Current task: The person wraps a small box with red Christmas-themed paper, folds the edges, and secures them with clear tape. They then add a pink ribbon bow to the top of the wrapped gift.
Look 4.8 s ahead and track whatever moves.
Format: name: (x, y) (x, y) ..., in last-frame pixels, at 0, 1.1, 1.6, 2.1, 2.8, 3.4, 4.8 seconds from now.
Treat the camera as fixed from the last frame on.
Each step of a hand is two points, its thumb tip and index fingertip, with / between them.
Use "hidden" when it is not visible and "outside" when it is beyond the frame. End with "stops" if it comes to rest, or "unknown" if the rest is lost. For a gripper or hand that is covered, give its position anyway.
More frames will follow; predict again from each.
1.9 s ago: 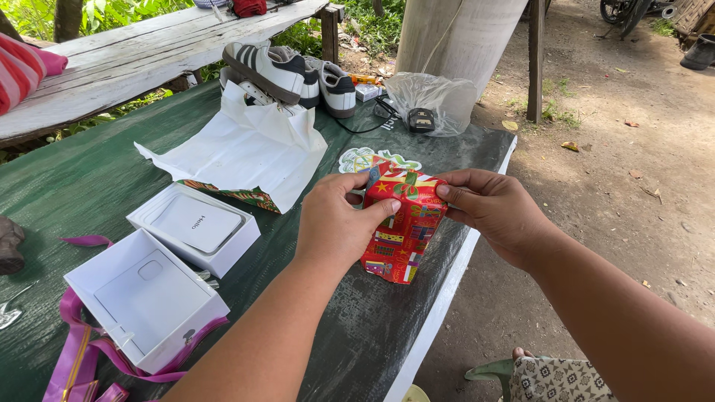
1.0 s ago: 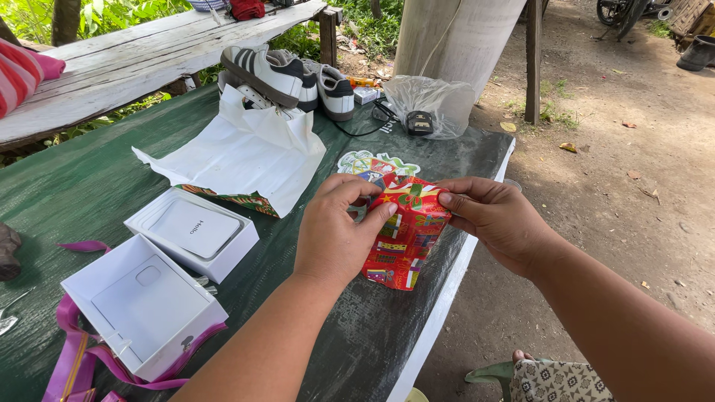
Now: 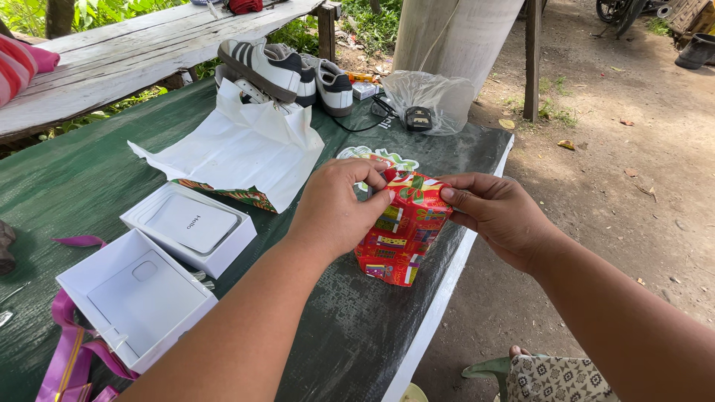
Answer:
small box wrapped in red Christmas paper: (402, 229) (401, 246) (402, 246) (406, 249) (409, 254) (407, 260) (396, 265)
left hand: (388, 193)/(379, 194) (388, 199)/(378, 199) (397, 204)/(385, 176) (400, 196)/(390, 198) (419, 212)/(408, 200) (417, 219)/(408, 207) (394, 217)/(402, 207)
right hand: (450, 190)/(440, 188) (453, 187)/(439, 185) (456, 191)/(442, 193) (454, 196)/(440, 192) (456, 201)/(448, 212) (452, 207)/(441, 215) (456, 219)/(440, 211)

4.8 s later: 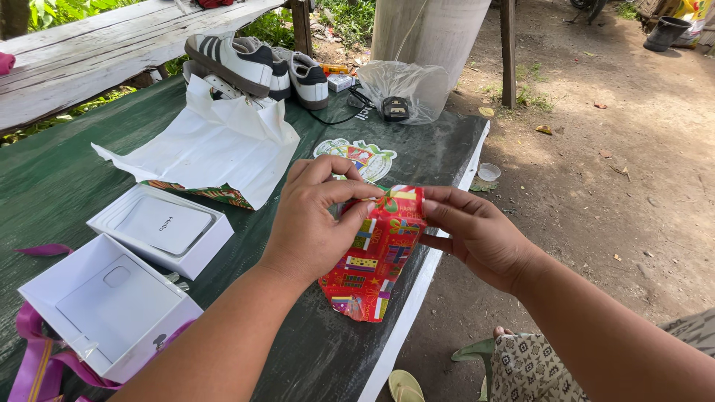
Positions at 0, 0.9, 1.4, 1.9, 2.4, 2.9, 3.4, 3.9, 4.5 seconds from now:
small box wrapped in red Christmas paper: (373, 255) (358, 254) (359, 256) (363, 251) (364, 248) (365, 245) (361, 249) (338, 255) (322, 256)
left hand: (368, 207)/(375, 195) (327, 220)/(334, 213) (331, 223)/(334, 217) (340, 214)/(332, 200) (341, 213)/(336, 207) (343, 213)/(342, 205) (350, 220)/(340, 218) (337, 226)/(335, 215) (302, 228)/(300, 211)
right hand: (431, 205)/(415, 199) (407, 192)/(391, 188) (415, 189)/(413, 194) (408, 215)/(403, 205) (405, 213)/(405, 204) (405, 212)/(406, 187) (400, 218)/(390, 208) (372, 223)/(357, 197) (355, 218)/(345, 204)

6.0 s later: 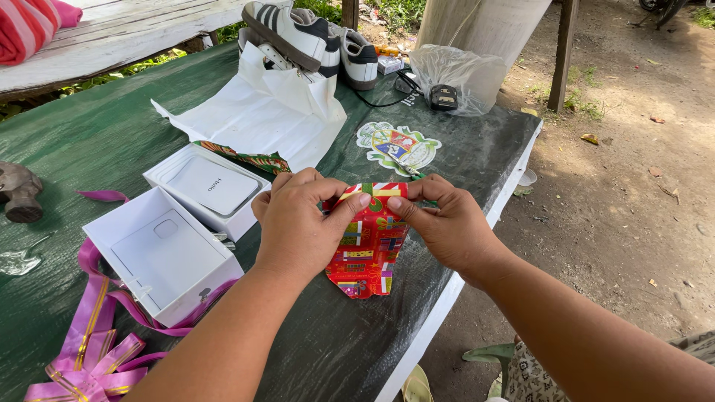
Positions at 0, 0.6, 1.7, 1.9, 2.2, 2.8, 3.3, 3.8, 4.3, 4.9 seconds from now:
small box wrapped in red Christmas paper: (368, 240) (365, 237) (366, 236) (366, 238) (363, 240) (357, 253) (323, 243) (216, 328) outside outside
left hand: (367, 201)/(351, 202) (361, 193)/(347, 190) (350, 186)/(331, 172) (345, 187)/(341, 180) (346, 186)/(337, 171) (356, 231)/(351, 205) (295, 197)/(279, 186) (145, 262)/(151, 277) outside outside
right hand: (391, 202)/(389, 204) (388, 196)/(394, 198) (394, 190)/(393, 172) (394, 189)/(389, 173) (390, 192)/(384, 176) (368, 229)/(365, 200) (345, 242)/(333, 184) (235, 314)/(206, 241) (239, 310)/(237, 288) (237, 258)/(238, 259)

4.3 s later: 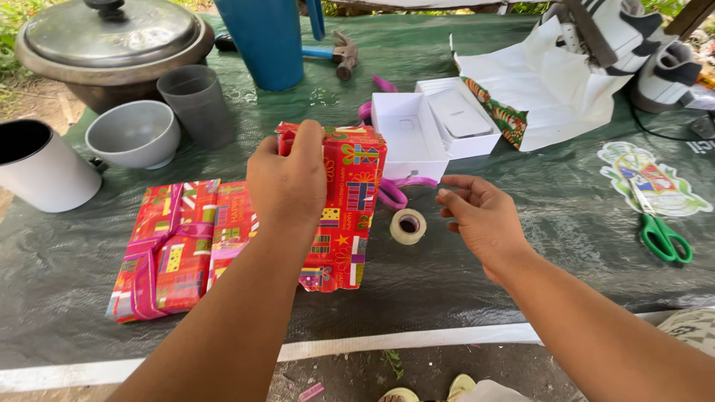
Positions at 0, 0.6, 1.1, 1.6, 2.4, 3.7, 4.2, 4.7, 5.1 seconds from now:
small box wrapped in red Christmas paper: (338, 209) (351, 214) (362, 197) (365, 205) (358, 212) stops
piece of clear tape: hidden hidden hidden (442, 155) (361, 145) (356, 162) stops
left hand: (311, 127)/(312, 159) (317, 145)/(316, 177) (337, 139)/(335, 158) (343, 152)/(340, 165) (340, 164)/(337, 163) (345, 162)/(336, 169) (342, 164)/(337, 170) stops
right hand: (440, 192)/(441, 182) (446, 169)/(444, 171) (445, 151)/(445, 156) (449, 146)/(445, 153) (373, 134)/(373, 140) (355, 157)/(362, 164) (354, 158)/(362, 158) (356, 158)/(362, 148) (367, 140)/(357, 156)

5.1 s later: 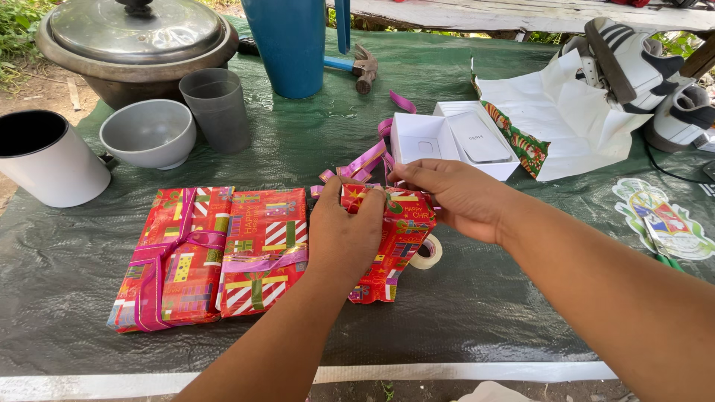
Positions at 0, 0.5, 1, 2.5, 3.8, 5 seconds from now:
small box wrapped in red Christmas paper: (390, 240) (393, 239) (391, 244) (385, 238) (402, 245) (408, 248)
piece of clear tape: hidden hidden hidden (469, 159) (439, 190) (433, 193)
left hand: (378, 193)/(368, 195) (383, 198)/(371, 199) (378, 199)/(370, 200) (377, 187)/(369, 186) (396, 189)/(393, 192) (418, 198)/(407, 198)
right hand: (404, 166)/(390, 179) (385, 194)/(377, 187) (388, 192)/(376, 195) (470, 166)/(474, 172) (445, 176)/(438, 198) (434, 175)/(436, 205)

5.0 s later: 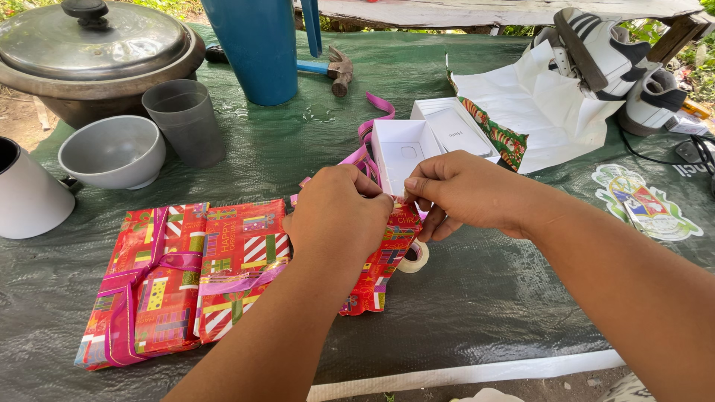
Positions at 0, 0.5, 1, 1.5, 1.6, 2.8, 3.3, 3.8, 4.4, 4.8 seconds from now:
small box wrapped in red Christmas paper: (381, 255) (382, 254) (387, 252) (392, 250) (392, 251) (396, 249) (398, 248) (394, 250) (375, 248) (369, 245)
left hand: (388, 203)/(377, 203) (387, 202)/(375, 206) (389, 197)/(375, 203) (399, 201)/(380, 208) (402, 202)/(381, 211) (398, 205)/(384, 210) (397, 203)/(382, 209) (393, 204)/(378, 210) (357, 175)/(359, 173) (351, 191)/(355, 195)
right hand: (403, 178)/(408, 208) (401, 183)/(413, 211) (404, 186)/(416, 209) (406, 188)/(417, 207) (406, 189)/(418, 208) (398, 188)/(418, 218) (421, 189)/(399, 206) (415, 204)/(394, 202) (403, 249)/(399, 188) (441, 181)/(434, 178)

